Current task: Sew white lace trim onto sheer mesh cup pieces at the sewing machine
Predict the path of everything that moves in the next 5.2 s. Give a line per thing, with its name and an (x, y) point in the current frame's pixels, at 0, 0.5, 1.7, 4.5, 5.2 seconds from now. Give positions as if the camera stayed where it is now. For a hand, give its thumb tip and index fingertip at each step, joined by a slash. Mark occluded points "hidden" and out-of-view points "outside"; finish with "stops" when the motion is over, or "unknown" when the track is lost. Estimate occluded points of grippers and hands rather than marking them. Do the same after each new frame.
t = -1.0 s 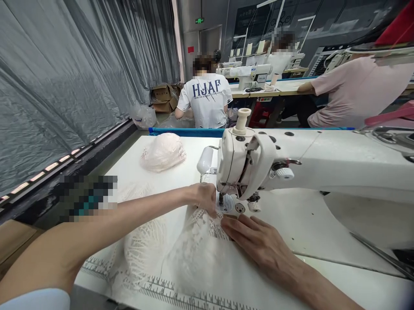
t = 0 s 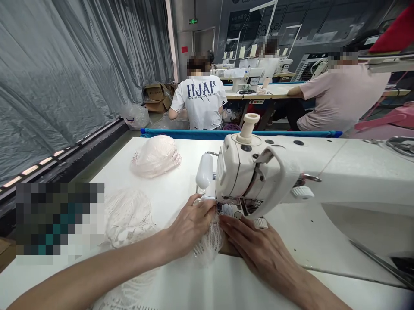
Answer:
white lace and mesh cup piece: (207, 243) (209, 244) (198, 253) hidden outside
white lace and mesh cup piece: (129, 288) (129, 288) (129, 288) outside hidden
left hand: (210, 211)/(219, 213) (211, 222)/(220, 226) (209, 223)/(207, 211) outside outside
right hand: (236, 232)/(221, 226) (237, 232)/(221, 228) (234, 231)/(232, 236) unknown

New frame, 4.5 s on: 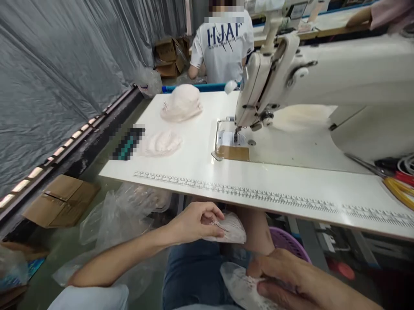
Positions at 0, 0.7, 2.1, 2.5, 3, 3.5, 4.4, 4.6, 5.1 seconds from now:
white lace and mesh cup piece: (245, 286) (238, 246) (230, 247) (232, 249) (231, 249) (232, 253) (233, 258) (235, 258) (238, 257)
left hand: (228, 235)/(223, 224) (240, 225)/(242, 233) (233, 251)/(227, 251) (229, 255)/(222, 252) (227, 257)/(228, 252) (232, 257)/(227, 256) (239, 257)/(234, 260) (241, 258)/(234, 260) (240, 264)/(238, 260)
right hand: (258, 296)/(250, 300) (244, 236)/(241, 233) (236, 248)/(239, 252) (237, 248)/(245, 254) (238, 248)/(246, 254) (235, 251)/(239, 257) (236, 257)/(239, 260) (236, 253)/(240, 262) (239, 253)/(243, 262)

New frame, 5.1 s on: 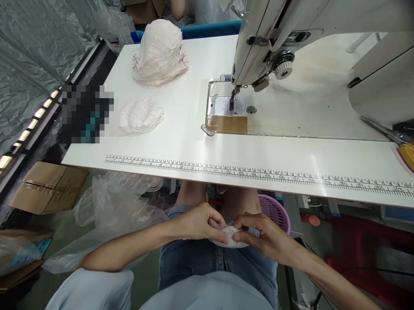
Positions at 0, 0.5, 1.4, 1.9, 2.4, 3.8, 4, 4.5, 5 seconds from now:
white lace and mesh cup piece: (229, 237) (231, 237) (264, 236) (242, 233) (231, 237) (222, 236) (222, 237) stops
scissors with red and yellow handles: (398, 142) (398, 142) outside (406, 207) (339, 265) (273, 248) (271, 247) (266, 247) (266, 246)
left hand: (232, 245)/(229, 238) (238, 237)/(234, 234) (273, 233)/(250, 225) (247, 230)/(242, 224) (235, 236)/(236, 230) (230, 232)/(233, 226) (230, 233)/(233, 226) (230, 233)/(233, 228) (233, 232)/(234, 229)
right hand: (231, 234)/(234, 240) (232, 231)/(237, 239) outside unknown

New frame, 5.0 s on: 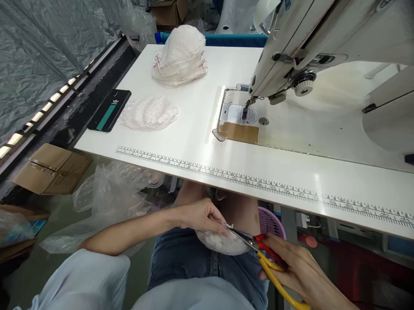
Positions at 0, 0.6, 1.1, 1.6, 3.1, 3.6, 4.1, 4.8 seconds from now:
white lace and mesh cup piece: (224, 241) (224, 241) (223, 236) (218, 234) (217, 242) (215, 236) (214, 235) (218, 232)
scissors with red and yellow handles: (264, 257) (263, 255) (272, 254) (339, 205) (266, 259) hidden hidden (360, 189)
left hand: (233, 238)/(232, 235) (233, 237)/(234, 235) (230, 234)/(235, 230) (224, 233)/(224, 231) (221, 234)/(219, 232) (222, 229)/(219, 228) (218, 225)/(221, 224) (229, 231)/(226, 227)
right hand: (258, 263)/(255, 250) (257, 264)/(256, 253) (263, 258)/(261, 249) (327, 231)/(325, 213) (262, 270)/(253, 251) unknown

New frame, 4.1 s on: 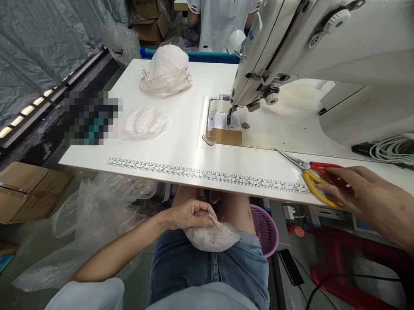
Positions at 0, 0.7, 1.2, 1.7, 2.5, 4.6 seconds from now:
white lace and mesh cup piece: (213, 236) (216, 232) (228, 237) (225, 237) (225, 240) (220, 234)
scissors with red and yellow handles: hidden (324, 177) (324, 177) (317, 175) (294, 253) (326, 173)
left hand: (217, 225)/(218, 224) (227, 229)/(224, 227) (233, 231)/(229, 227) (234, 231)/(230, 228) (232, 234)/(232, 230) (228, 232)/(229, 212)

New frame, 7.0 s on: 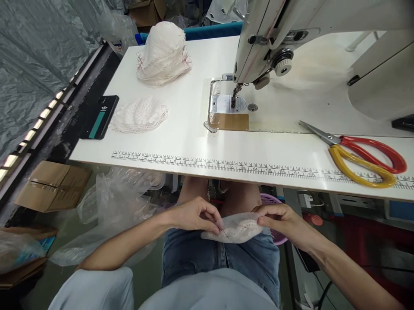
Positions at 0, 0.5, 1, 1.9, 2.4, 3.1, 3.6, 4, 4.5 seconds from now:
white lace and mesh cup piece: (235, 228) (244, 224) (249, 229) (245, 223) (241, 220) (230, 227) (227, 226) (226, 229) (221, 229)
left hand: (222, 234)/(224, 231) (220, 213)/(223, 203) (232, 231)/(228, 220) (232, 234)/(236, 225) (227, 233)/(235, 225) (228, 234)/(229, 230) (225, 235)/(222, 232) (227, 234)/(221, 234) (221, 234)/(216, 234)
right hand: (255, 219)/(252, 223) (263, 222)/(264, 232) (263, 226)/(263, 234) (262, 212)/(263, 222) (252, 210)/(253, 218) (238, 221)/(238, 229) (230, 228)/(236, 231) (231, 231)/(231, 233) (227, 233)/(229, 233)

